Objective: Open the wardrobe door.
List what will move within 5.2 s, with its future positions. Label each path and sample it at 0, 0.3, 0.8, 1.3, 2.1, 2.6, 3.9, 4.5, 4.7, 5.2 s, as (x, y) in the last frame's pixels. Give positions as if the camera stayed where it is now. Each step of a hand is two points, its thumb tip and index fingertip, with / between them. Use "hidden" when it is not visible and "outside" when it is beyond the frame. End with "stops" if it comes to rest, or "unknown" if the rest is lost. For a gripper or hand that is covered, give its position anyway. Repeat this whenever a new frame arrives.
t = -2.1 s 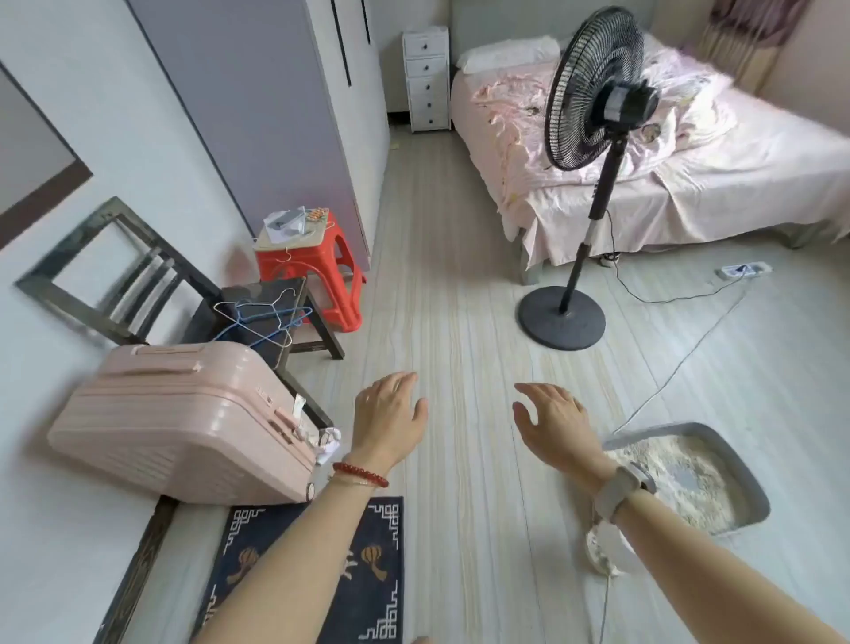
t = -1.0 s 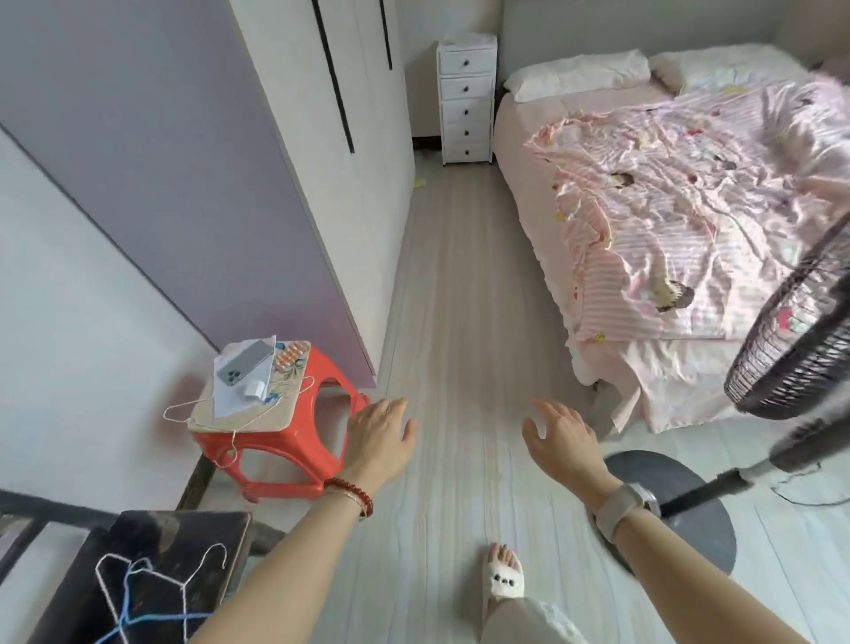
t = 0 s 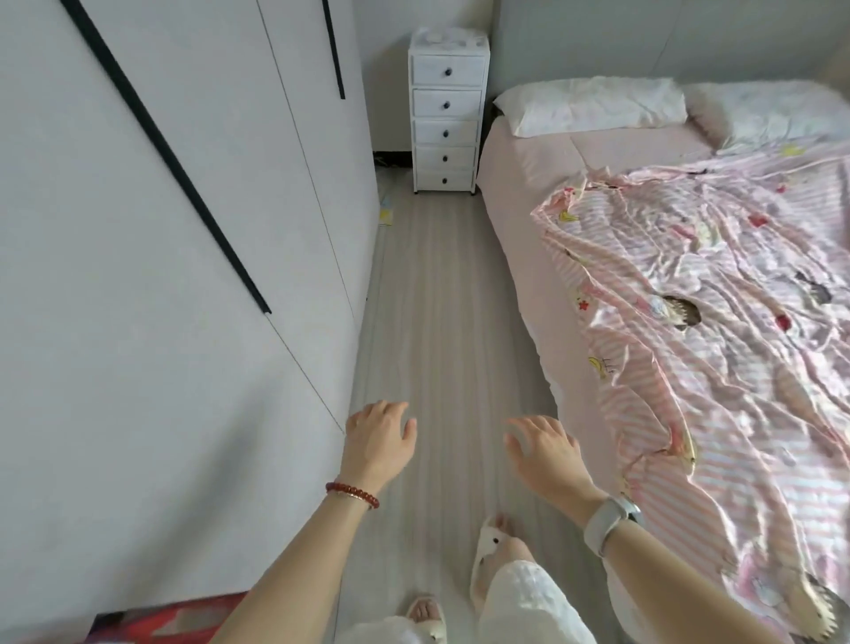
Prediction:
wardrobe door with long black handle: (120, 305) (120, 305) (120, 305) (120, 305) outside (154, 240) outside outside hidden hidden
plain wardrobe door without handle: (252, 173) (252, 173) (252, 173) (252, 173) (252, 173) (252, 173) outside outside outside outside
left hand: (408, 416)/(403, 401) (427, 309)/(424, 304) (367, 151)/(361, 147) (223, 16)/outside (167, 52)/(170, 56) (416, 119)/(414, 114) outside outside outside outside
right hand: (514, 434)/(507, 429) (497, 314)/(494, 310) (416, 168)/(406, 166) (243, 47)/(211, 12) (241, 67)/(198, 32) (415, 200)/(392, 214) (245, 54)/outside (416, 60)/outside (440, 42)/(419, 11) outside

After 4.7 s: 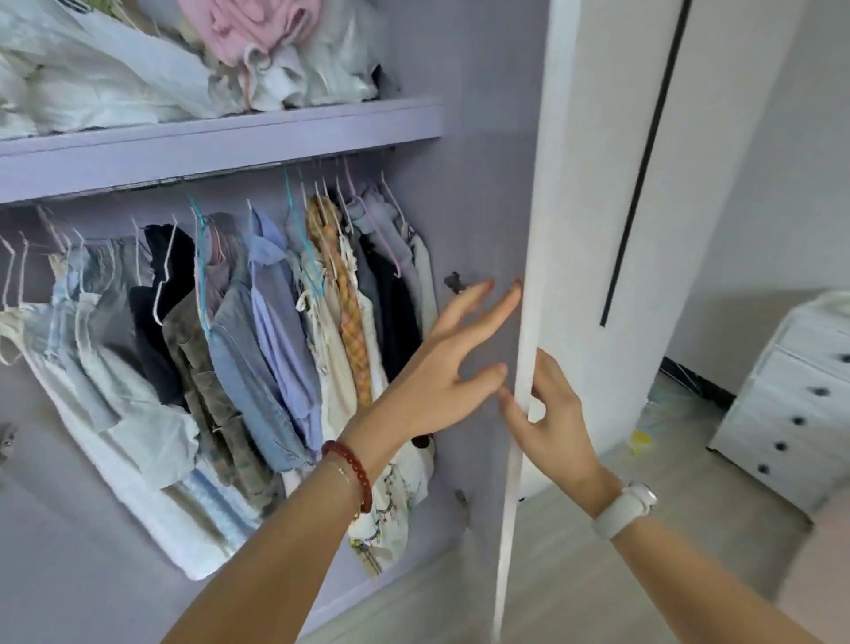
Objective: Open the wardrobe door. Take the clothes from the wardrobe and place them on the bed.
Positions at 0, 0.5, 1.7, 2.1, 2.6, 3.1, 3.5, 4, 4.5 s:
plain wardrobe door without handle: (531, 292) (623, 199) (519, 159) stops
blue and white crochet top on hanger: (422, 292) (422, 292) (441, 296) (436, 297) (439, 308) (537, 469) outside outside hidden
left hand: (504, 360)/(516, 280) (667, 309)/(721, 241) (410, 232)/(406, 211) (402, 238)/(397, 219) (415, 235)/(411, 202) (518, 385)/(512, 384) (687, 599)/(694, 606) outside unknown
right hand: (496, 384)/(507, 340) (717, 344)/(720, 330) (432, 227)/(435, 214) (426, 208)/(429, 220) (482, 285)/(483, 302) (674, 512)/(677, 527) outside unknown

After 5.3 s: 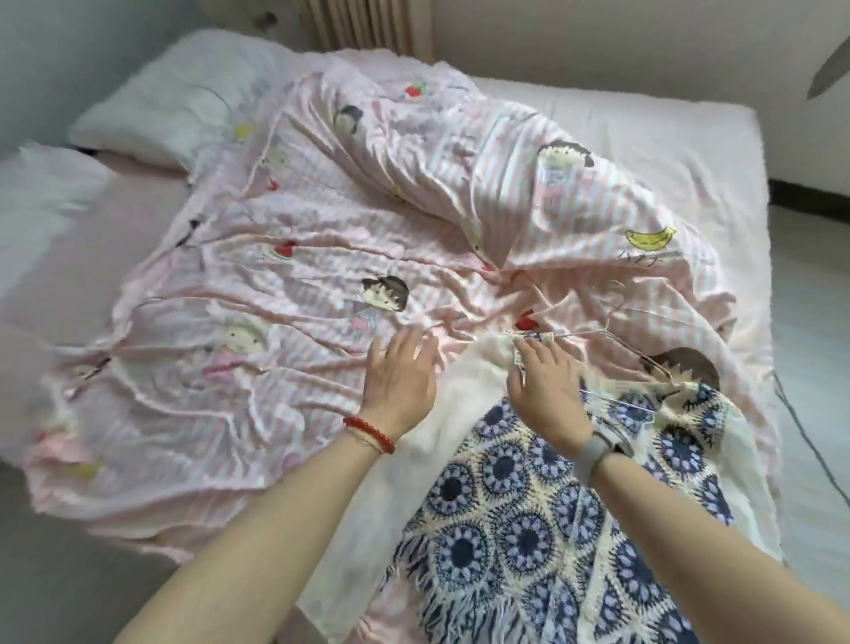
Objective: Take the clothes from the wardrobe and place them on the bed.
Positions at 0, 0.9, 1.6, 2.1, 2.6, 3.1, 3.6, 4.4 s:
blue and white crochet top on hanger: (558, 524) hidden hidden hidden hidden hidden (547, 467) (547, 467)

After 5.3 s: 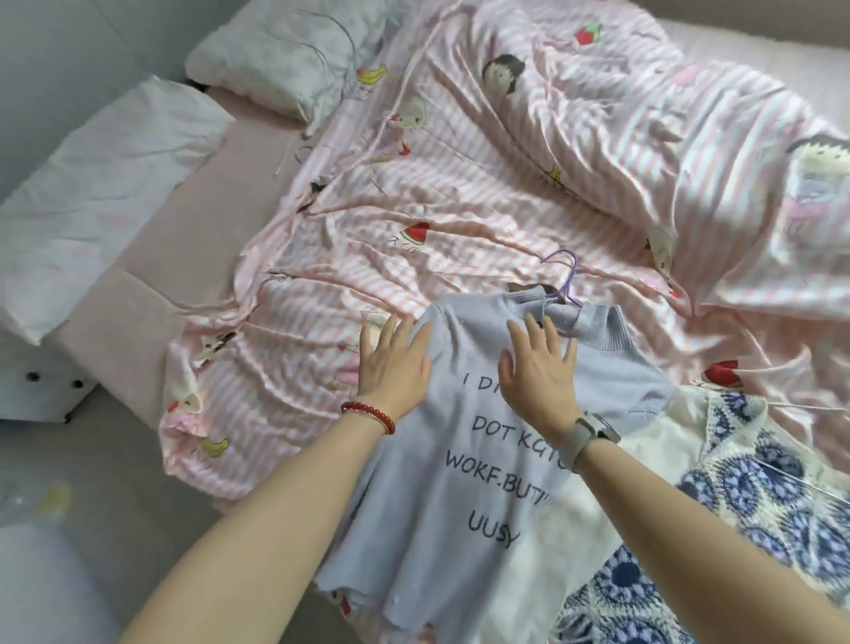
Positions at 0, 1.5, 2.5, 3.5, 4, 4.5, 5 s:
light grey lettered shirt on purple hanger: (491, 445) hidden hidden (463, 438) stops
black garment on pink hanger: hidden hidden hidden hidden outside (217, 385) (231, 361)

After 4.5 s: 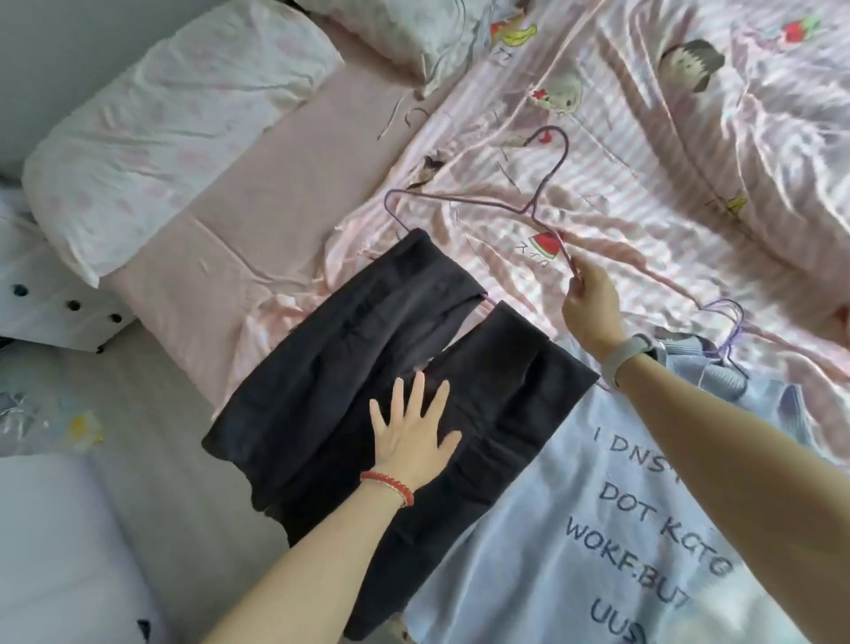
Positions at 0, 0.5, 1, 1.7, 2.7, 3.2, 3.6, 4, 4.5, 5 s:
black garment on pink hanger: (398, 418) (406, 408) (413, 416) (391, 379) stops
left hand: (453, 427)/(439, 376) (409, 355)/(412, 326) (378, 401)/(367, 360) outside unknown
right hand: (578, 284)/(564, 257) (560, 246)/(555, 232) (471, 343)/(475, 307) outside unknown

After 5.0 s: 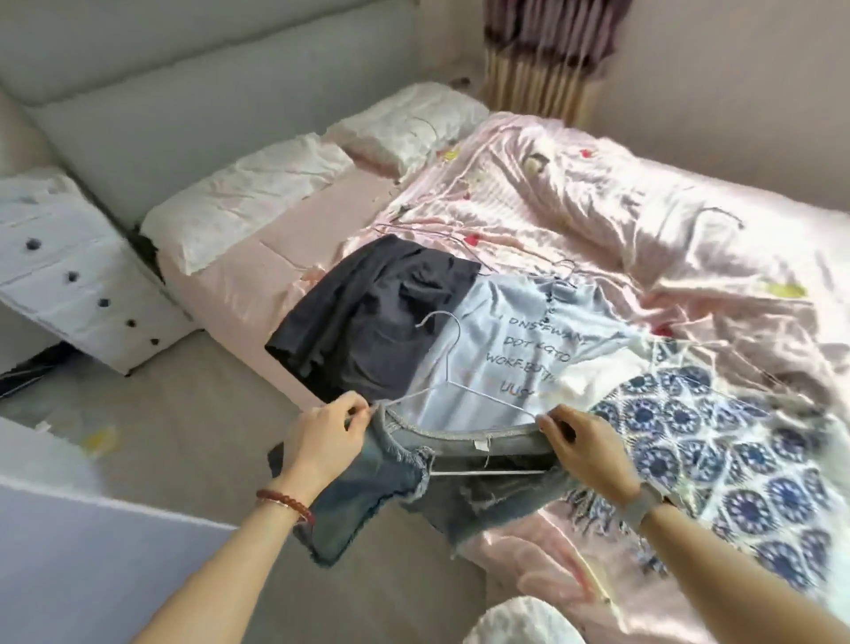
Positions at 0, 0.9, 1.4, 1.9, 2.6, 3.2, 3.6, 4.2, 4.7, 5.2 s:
frayed denim jacket on hanger: (425, 485) (797, 440) (778, 448) (740, 389) stops
white strappy dress on hanger: outside outside outside outside outside outside outside outside (189, 596) (365, 444)
left hand: (366, 402)/(366, 406) (759, 351)/(751, 332) (702, 391)/(709, 376) (487, 315)/(482, 300) outside unknown
right hand: (537, 418)/(543, 427) outside (760, 419)/(772, 410) (554, 310)/(547, 296) outside unknown

